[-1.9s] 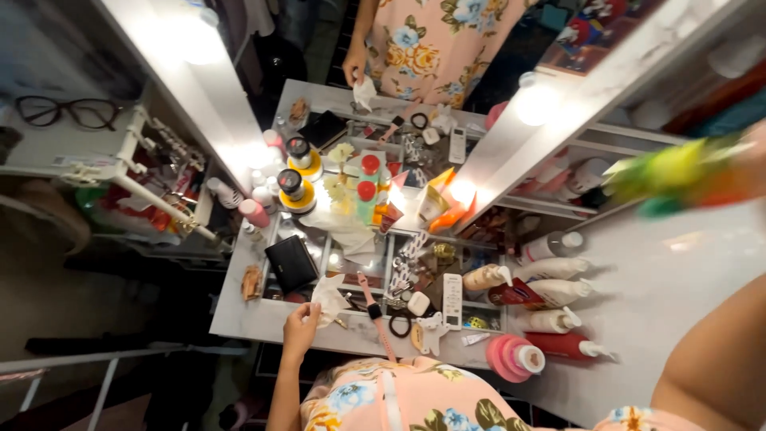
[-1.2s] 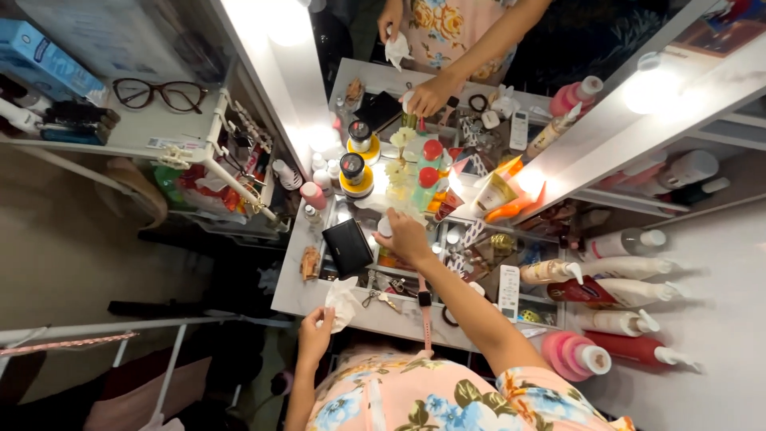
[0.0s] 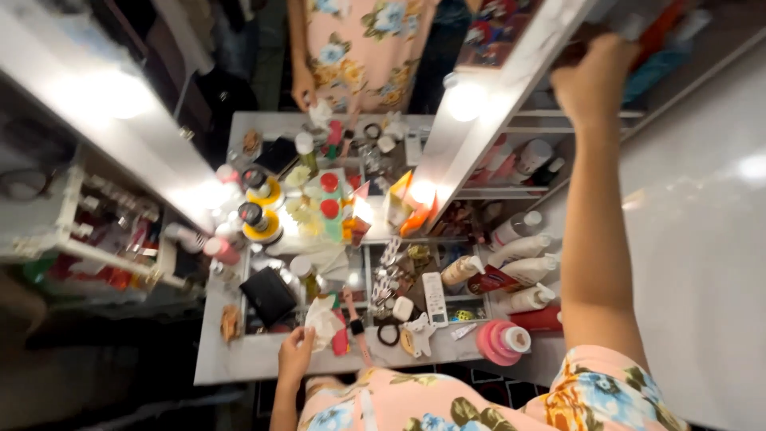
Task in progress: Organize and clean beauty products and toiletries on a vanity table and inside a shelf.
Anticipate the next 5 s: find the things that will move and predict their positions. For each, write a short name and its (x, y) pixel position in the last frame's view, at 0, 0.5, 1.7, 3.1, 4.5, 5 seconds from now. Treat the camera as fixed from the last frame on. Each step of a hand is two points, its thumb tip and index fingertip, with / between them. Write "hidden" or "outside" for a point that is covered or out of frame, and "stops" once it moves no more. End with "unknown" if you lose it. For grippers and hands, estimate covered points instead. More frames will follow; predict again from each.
white tissue wipe: (323, 321) (280, 351) (301, 332) (303, 326) (257, 349) (257, 349)
small clear bottle: hidden (554, 173) (363, 266) stops
frosted white bottle: hidden hidden (606, 70) (570, 67) (400, 326) (306, 340)
orange bottle: (656, 34) (656, 34) (656, 34) (668, 20) (386, 300) (310, 311)
lavender spray bottle: hidden hidden hidden hidden (389, 282) (316, 309)
teal sunscreen tube: (652, 74) (652, 74) (652, 74) hidden hidden (317, 355)
left hand: (312, 325)/(313, 328) (284, 353)/(285, 346) (293, 338)/(296, 336) (294, 329)/(293, 323) (336, 315)/(332, 290) (332, 372)/(318, 323)
right hand: (567, 66)/(576, 46) (547, 182)/(549, 184) (535, 169)/(552, 174) (605, 25)/outside (416, 301)/(415, 273) (295, 330)/(305, 298)

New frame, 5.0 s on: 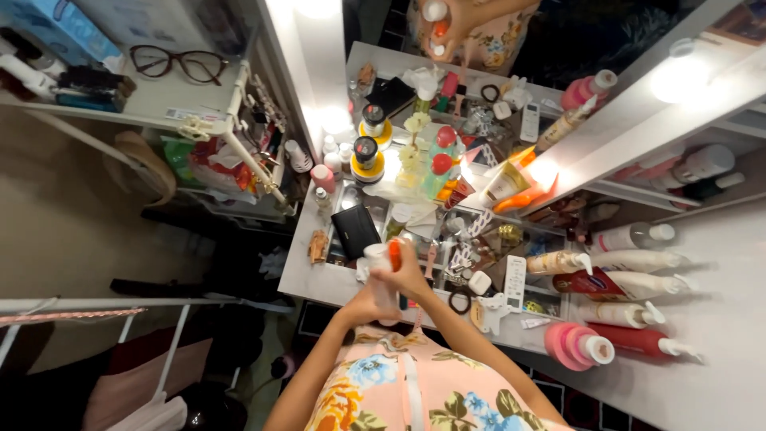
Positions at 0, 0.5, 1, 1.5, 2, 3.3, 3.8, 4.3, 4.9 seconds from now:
white tissue wipe: (363, 272) (363, 272) (363, 272) (363, 272) (363, 272) (363, 272) (381, 279) (398, 291) (433, 266)
frosted white bottle: (382, 281) (315, 294) (340, 290) (342, 293) (341, 292) (351, 283) stops
orange bottle: (395, 256) (328, 272) (342, 269) (366, 270) (366, 270) (400, 252) (398, 248) (389, 255) (390, 251)
lavender spray bottle: (399, 255) (332, 258) (337, 252) (336, 244) stops
teal sunscreen tube: (403, 299) hidden hidden hidden (417, 251) (436, 247) stops
left hand: (398, 318)/(393, 269) (347, 302)/(333, 276) (362, 284)/(328, 258) (359, 281)/(332, 261) (359, 294)/(322, 270) (361, 291)/(344, 277) (397, 315)/(388, 289) (404, 313)/(403, 307) (421, 296)/(420, 292)
right hand: (376, 269)/(390, 242) (313, 289)/(318, 268) (339, 271)/(345, 245) (415, 242)/(411, 244) (438, 223)/(434, 226) (389, 257)/(403, 240) (386, 253)/(402, 240) (386, 265)/(391, 243) (444, 257)/(454, 242)

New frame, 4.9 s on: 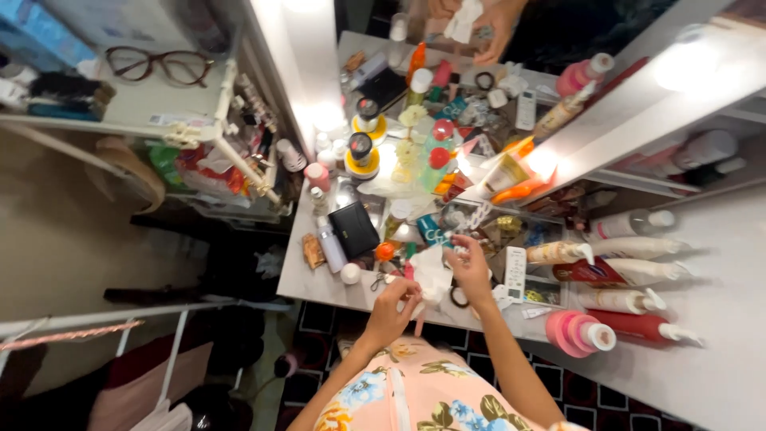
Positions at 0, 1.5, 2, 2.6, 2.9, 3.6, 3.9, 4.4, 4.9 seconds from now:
white tissue wipe: (431, 273) outside outside outside outside outside outside hidden hidden
left hand: (420, 295)/(418, 290) outside outside outside outside outside outside outside outside
right hand: (441, 253)/(451, 237) outside (726, 109)/(740, 86) outside (740, 109)/(738, 100) outside outside outside/(753, 103) (733, 94)/(735, 78)

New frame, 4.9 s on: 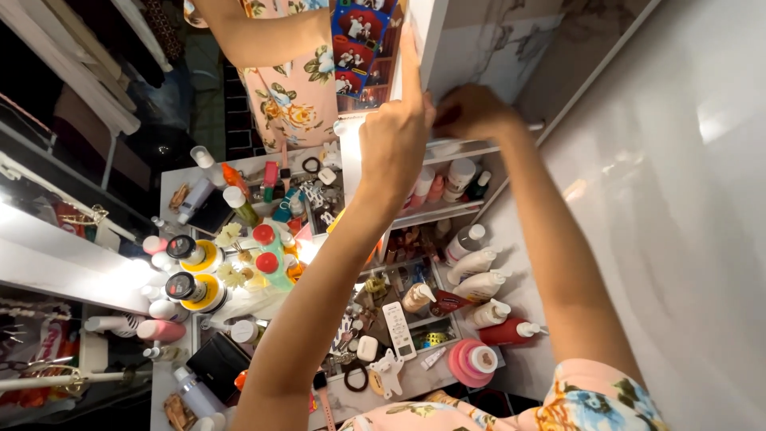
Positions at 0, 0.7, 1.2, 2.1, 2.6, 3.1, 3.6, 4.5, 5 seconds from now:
white tissue wipe: hidden hidden (463, 120) (514, 116) (518, 149) (522, 145) (528, 188) (446, 156) (446, 157)
right hand: (442, 134)/(441, 120) (438, 144)/(441, 121) (479, 157)/(472, 124) (519, 149)/(519, 123) (521, 157)/(518, 103) (523, 160)/(534, 139) (530, 206)/(542, 197) (428, 181)/(426, 159) (444, 180)/(440, 149)

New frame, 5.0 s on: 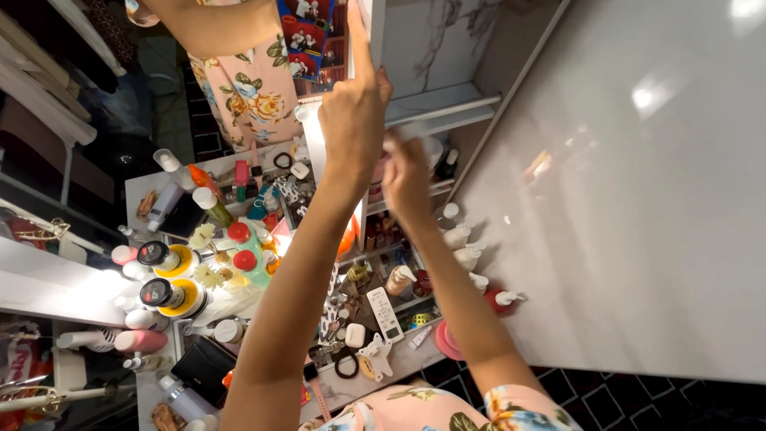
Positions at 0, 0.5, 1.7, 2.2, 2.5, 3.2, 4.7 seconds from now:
white tissue wipe: (405, 133) outside (505, 129) (475, 78) hidden hidden (476, 88)
left hand: (380, 69)/(347, 18) (368, 110)/(364, 100) (338, 323)/(340, 282) (302, 403)/(300, 355) (305, 399)/(304, 354) (295, 400)/(294, 356) (262, 417)/(252, 381)
right hand: (406, 157)/(398, 126) (471, 28)/(458, 3) (495, 152)/(499, 129) (481, 114)/(474, 91) (388, 119)/(397, 130) (397, 112)/(418, 122) (487, 116)/(482, 108)

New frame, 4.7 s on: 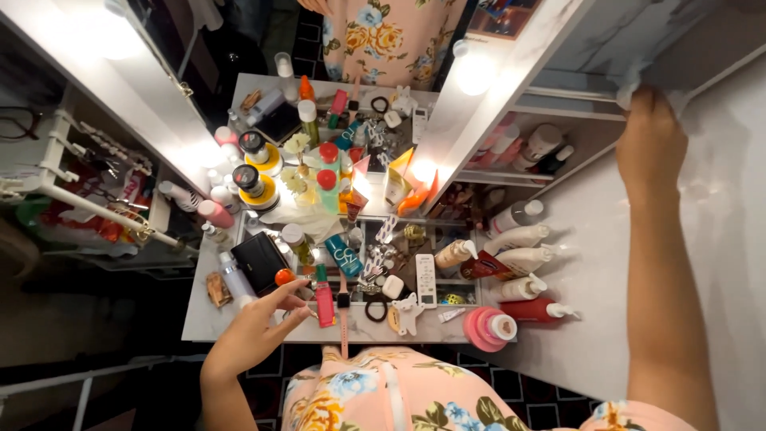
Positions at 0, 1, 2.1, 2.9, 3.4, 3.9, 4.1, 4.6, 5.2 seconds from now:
white tissue wipe: (638, 86) (344, 291) (318, 279) (324, 276) (316, 256) (302, 280) (314, 266) (309, 282) (319, 265)
left hand: (307, 313)/(306, 281) (148, 325)/(140, 354) (286, 277)/(317, 272) (294, 255)/(285, 223) (296, 250)/(297, 245) (242, 258)/(294, 257) (314, 283)/(326, 271) (274, 270)/(298, 254) (318, 288)/(304, 241)
right hand: (634, 121)/(633, 110) (329, 306)/(332, 302) (316, 311)/(314, 282) (334, 274)/(337, 265) (351, 281)/(352, 275) (341, 288)/(334, 290) (328, 297)/(313, 288) (339, 288)/(327, 284) (340, 271)/(349, 261)

